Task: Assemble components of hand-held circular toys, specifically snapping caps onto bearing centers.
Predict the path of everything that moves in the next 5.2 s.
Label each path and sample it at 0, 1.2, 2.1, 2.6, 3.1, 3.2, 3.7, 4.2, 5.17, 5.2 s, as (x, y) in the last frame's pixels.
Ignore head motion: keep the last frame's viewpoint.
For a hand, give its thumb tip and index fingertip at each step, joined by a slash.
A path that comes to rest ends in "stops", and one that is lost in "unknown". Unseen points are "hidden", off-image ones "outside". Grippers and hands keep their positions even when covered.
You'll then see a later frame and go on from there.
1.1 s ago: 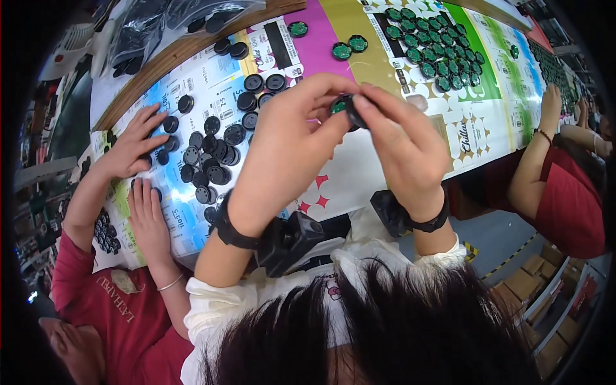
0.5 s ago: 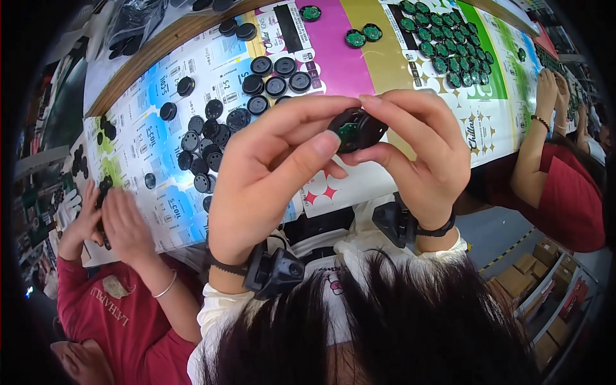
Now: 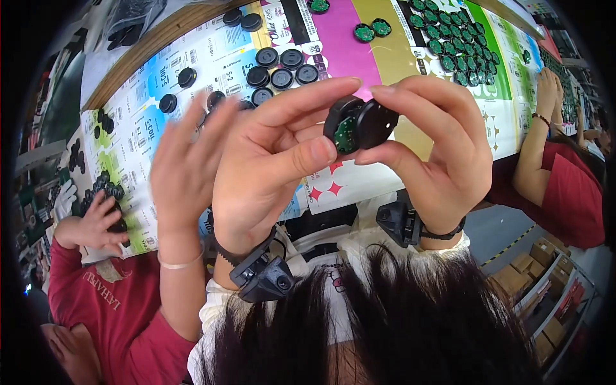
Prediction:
round black toy housing with green circuit board: (342, 126) (323, 132) (322, 142) (322, 149) (315, 138) (308, 140) (321, 165) (343, 188) (335, 206) (334, 207)
round black plastic cap with holes: (376, 123) (341, 131) (345, 146) (341, 155) (330, 143) (320, 143) (324, 152) (363, 189) (354, 209) (354, 211)
left hand: (330, 146)/(344, 79) (334, 166)/(308, 80) (320, 176)/(321, 106) (319, 176)/(331, 107) (318, 154)/(322, 108) (318, 154)/(324, 111) (322, 162)/(337, 129) (342, 201)/(356, 131) (346, 243)/(350, 149) (346, 243)/(350, 150)
right hand: (369, 153)/(382, 89) (350, 161)/(352, 92) (356, 175)/(414, 26) (349, 189)/(380, 51) (337, 161)/(349, 89) (332, 163)/(333, 97) (347, 170)/(317, 87) (355, 215)/(388, 144) (352, 237)/(362, 188) (351, 237)/(362, 189)

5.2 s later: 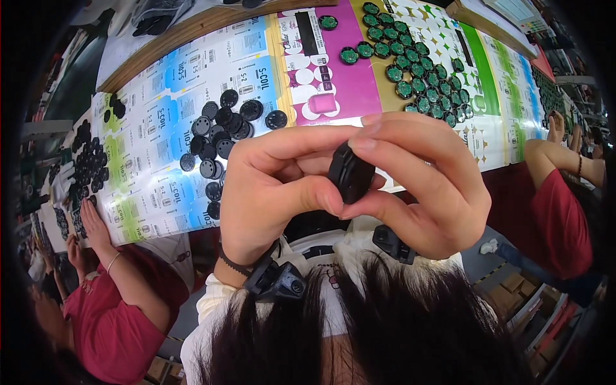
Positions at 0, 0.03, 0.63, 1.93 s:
left hand: (350, 203)/(354, 129) (350, 203)/(354, 129) (351, 208)/(358, 129) (138, 136)/(141, 118)
right hand: (353, 208)/(366, 145) (352, 207)/(366, 145) (354, 209)/(373, 147) (420, 129)/(446, 79)

